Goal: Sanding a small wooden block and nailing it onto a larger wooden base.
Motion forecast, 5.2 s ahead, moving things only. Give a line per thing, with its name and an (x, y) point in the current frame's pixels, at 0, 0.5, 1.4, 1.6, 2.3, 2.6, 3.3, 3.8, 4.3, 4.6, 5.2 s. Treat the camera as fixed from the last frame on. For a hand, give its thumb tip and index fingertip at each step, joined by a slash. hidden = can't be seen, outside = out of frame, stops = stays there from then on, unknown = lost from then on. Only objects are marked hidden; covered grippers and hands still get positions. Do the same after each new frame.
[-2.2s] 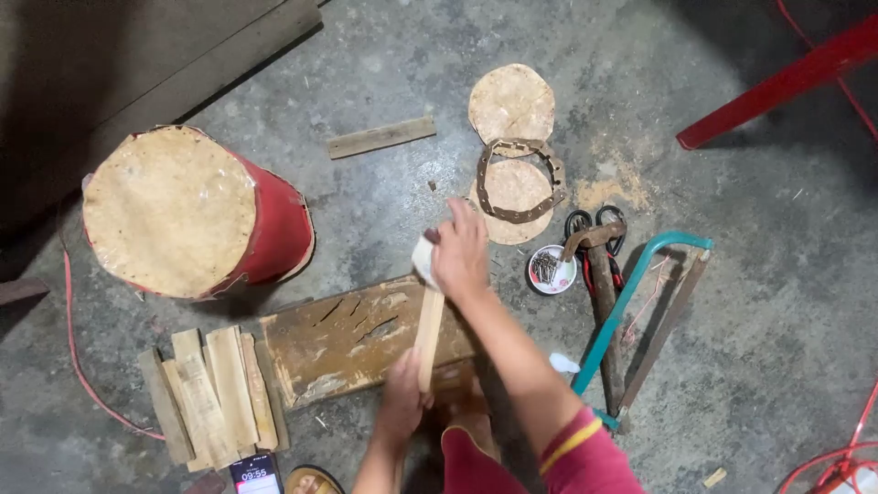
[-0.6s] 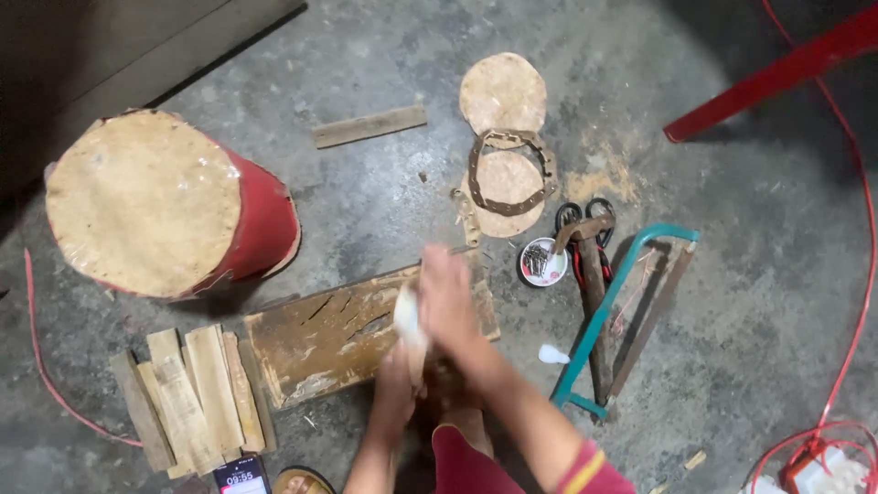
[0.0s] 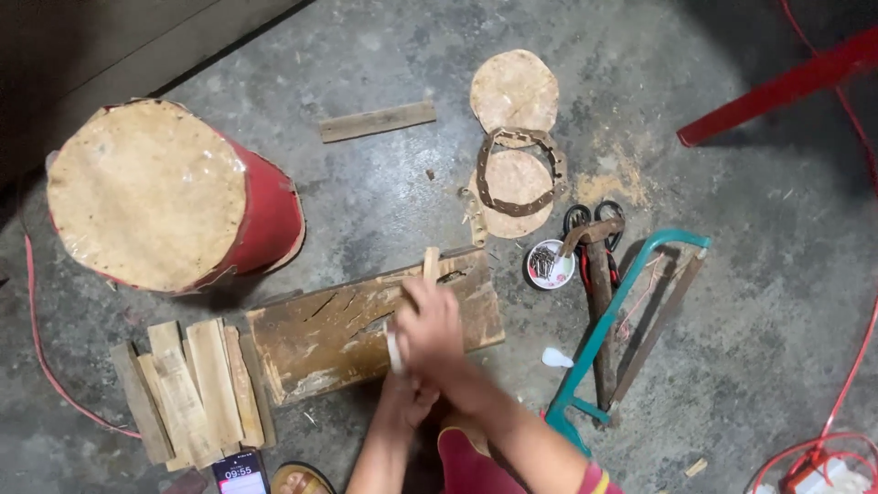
small light wooden block: (425, 310) (428, 311) (432, 323) (429, 337) (422, 322) (420, 329) (410, 333) (409, 336) (409, 330) (417, 334) (410, 337)
folded maroon and white sandpaper: (397, 347) (390, 359) (418, 254) (406, 306) (455, 322) (414, 286) (404, 353) (421, 282) (470, 269) (404, 361) (418, 315)
left hand: (411, 340)/(423, 356) (415, 346)/(420, 362) (422, 345)/(446, 347) (422, 344)/(439, 355) (438, 376)/(442, 351) (389, 346)/(430, 361) (393, 363)/(412, 365) (387, 358)/(418, 359) (385, 357)/(413, 366) (406, 350)/(416, 361) (389, 358)/(395, 350)
right hand: (411, 318)/(408, 326) (411, 359)/(408, 353) (433, 233)/(434, 240) (404, 283)/(415, 278) (476, 302)/(464, 286) (418, 267)/(414, 273) (400, 338)/(387, 333) (422, 260)/(416, 261) (481, 252)/(478, 231) (405, 338)/(392, 335) (420, 297)/(409, 303)

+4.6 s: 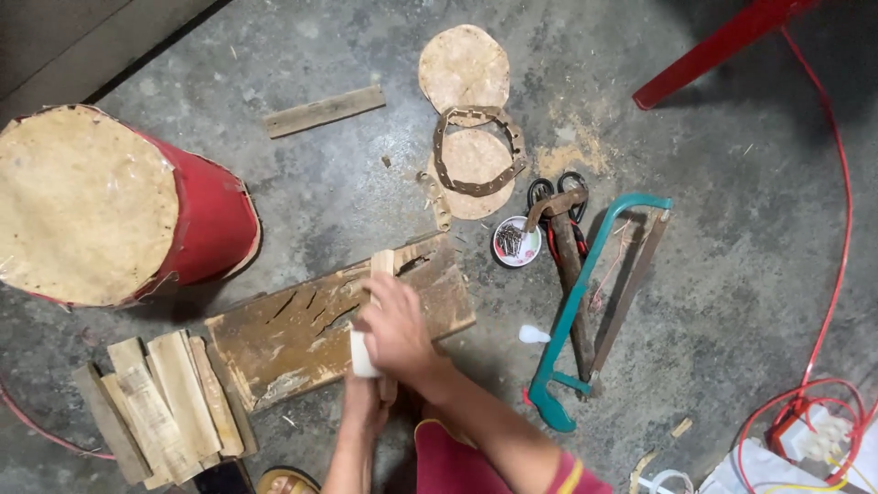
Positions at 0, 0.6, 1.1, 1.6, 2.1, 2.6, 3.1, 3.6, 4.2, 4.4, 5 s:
small light wooden block: (384, 324) (381, 328) (332, 327) (326, 330) (311, 328) (312, 315) stops
folded maroon and white sandpaper: (364, 351) (379, 303) (428, 287) stops
left hand: (375, 340)/(387, 351) (362, 351)/(369, 342) (318, 361)/(320, 357) (314, 364)/(317, 362) (298, 365)/(293, 361) (418, 292)/(416, 268) (399, 313)/(404, 291) (394, 321)/(397, 297) (400, 321)/(392, 294) stops
right hand: (371, 329)/(358, 327) (385, 285)/(374, 293) (502, 281)/(487, 258) (535, 284)/(514, 259) (511, 257)/(509, 252) (526, 253)/(519, 253) (530, 257)/(522, 245) (542, 256)/(538, 259) (527, 260)/(514, 245) (530, 266)/(509, 247) (521, 262)/(512, 252)

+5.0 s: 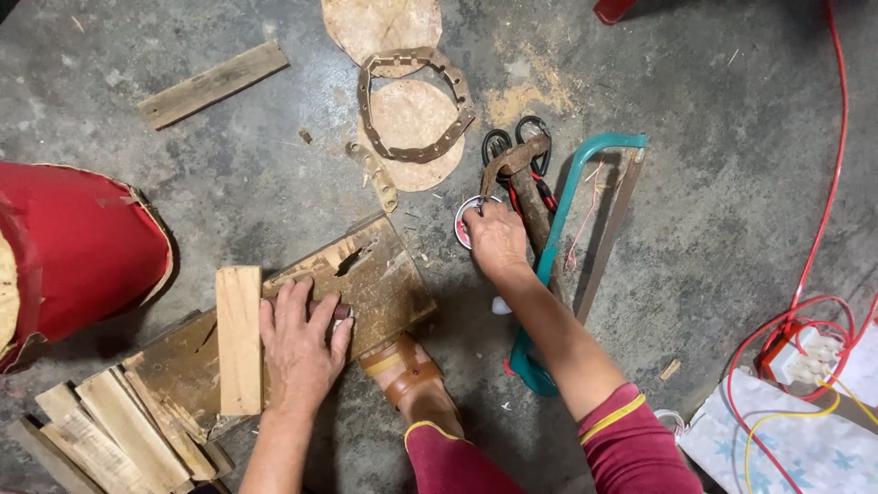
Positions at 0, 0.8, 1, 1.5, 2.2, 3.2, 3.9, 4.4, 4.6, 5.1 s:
teal hacksaw: (579, 251) (579, 251) (579, 251) (579, 251) (579, 251) (579, 251) (579, 251) (579, 251) (566, 257) (614, 223)
small metal nail: hidden hidden hidden hidden hidden (485, 231) (428, 335) (348, 357) (346, 344) (354, 338)
left hand: (348, 323)/(332, 296) (348, 320)/(333, 295) (348, 320)/(332, 295) (347, 321)/(333, 295) (348, 320)/(332, 296) (349, 317)/(328, 292) (430, 341)/(433, 348) (343, 362)/(348, 353) (338, 353)/(338, 337) (350, 342)/(349, 332)
right hand: (484, 229)/(473, 219) (497, 220)/(490, 211) (480, 237)/(466, 227) (480, 234)/(472, 215) (467, 237)/(467, 239) (489, 226)/(482, 228) (434, 335)/(430, 339) (633, 307)/(634, 302) (527, 320)/(546, 295) (613, 281)/(627, 252)

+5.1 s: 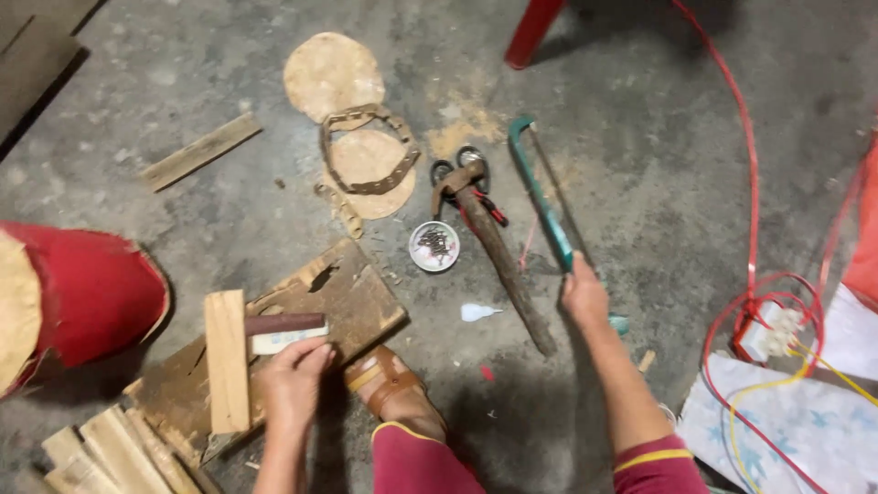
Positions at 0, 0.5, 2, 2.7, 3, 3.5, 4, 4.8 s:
teal hacksaw: (558, 226) (558, 208) stops
rusty claw hammer with wooden handle: (491, 243) (491, 243) (491, 319) (418, 322) (417, 319) (411, 322) stops
small metal nail: (331, 346) (373, 303) hidden hidden hidden hidden hidden hidden
left hand: (327, 349)/(325, 341) (377, 305)/(376, 299) (355, 307)/(361, 313) (374, 309)/(370, 312) (374, 308)/(370, 310) (366, 308)/(365, 320) (369, 311)/(367, 312) (366, 312)/(372, 315)
right hand: (568, 278)/(576, 250) (412, 304)/(401, 293) (473, 338)/(479, 313) (403, 340)/(421, 333) (404, 345)/(423, 343) (397, 344)/(417, 341) (404, 347)/(419, 337) (400, 353)/(420, 343)

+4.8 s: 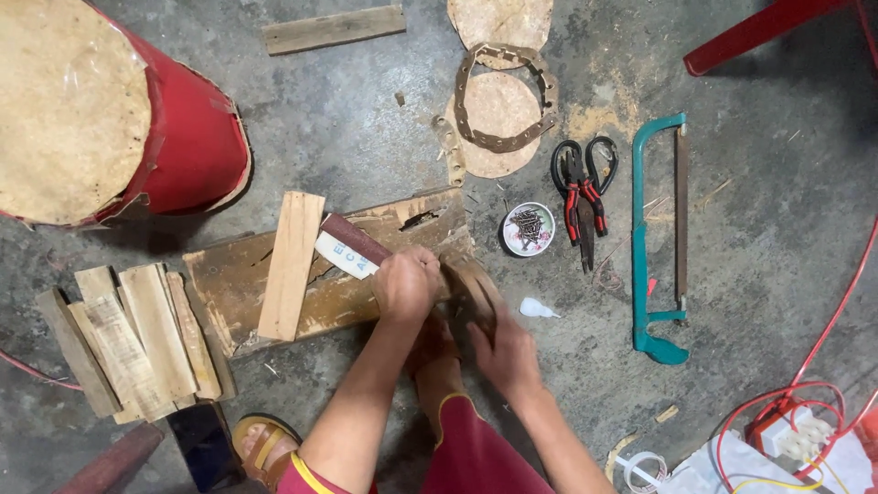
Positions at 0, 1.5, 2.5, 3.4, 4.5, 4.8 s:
right hand: (463, 325)/(482, 322) (462, 321)/(486, 292) (462, 323)/(483, 313) (481, 329)/(493, 326) (473, 323)/(488, 324) (477, 320)/(489, 325)

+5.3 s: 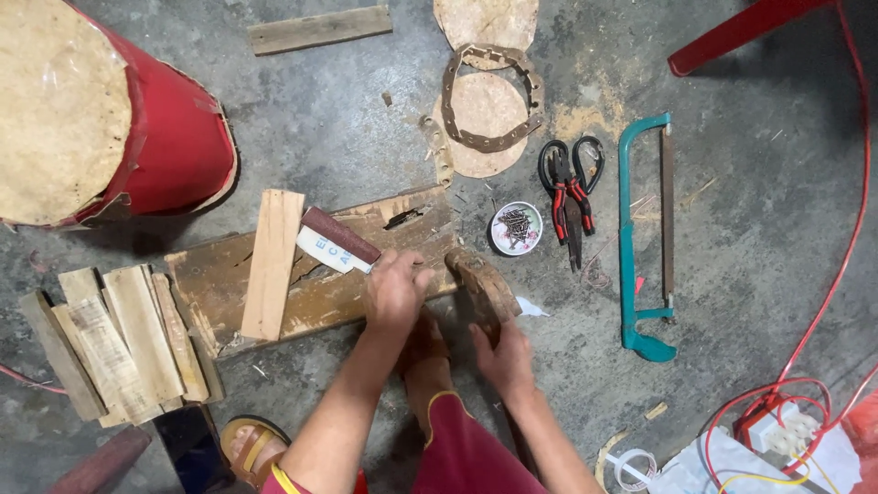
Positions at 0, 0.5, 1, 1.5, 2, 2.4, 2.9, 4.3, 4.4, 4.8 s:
rusty claw hammer with wooden handle: (488, 306) (486, 301) (483, 301) (489, 309) (491, 309) (488, 306) (486, 304) (471, 295) (482, 299) (484, 303)
left hand: (433, 275)/(425, 266) (429, 267)/(427, 267) (426, 272)/(431, 278) (417, 265)/(432, 277) (414, 268)/(431, 279) (418, 265)/(431, 275) stops
right hand: (469, 331)/(483, 329) (475, 327)/(483, 317) (474, 331)/(481, 321) (475, 340)/(485, 311) (477, 336)/(490, 301) (475, 333)/(486, 304) (472, 335)/(485, 316) (450, 320)/(469, 308) (466, 323)/(485, 306) (472, 333)/(487, 309)

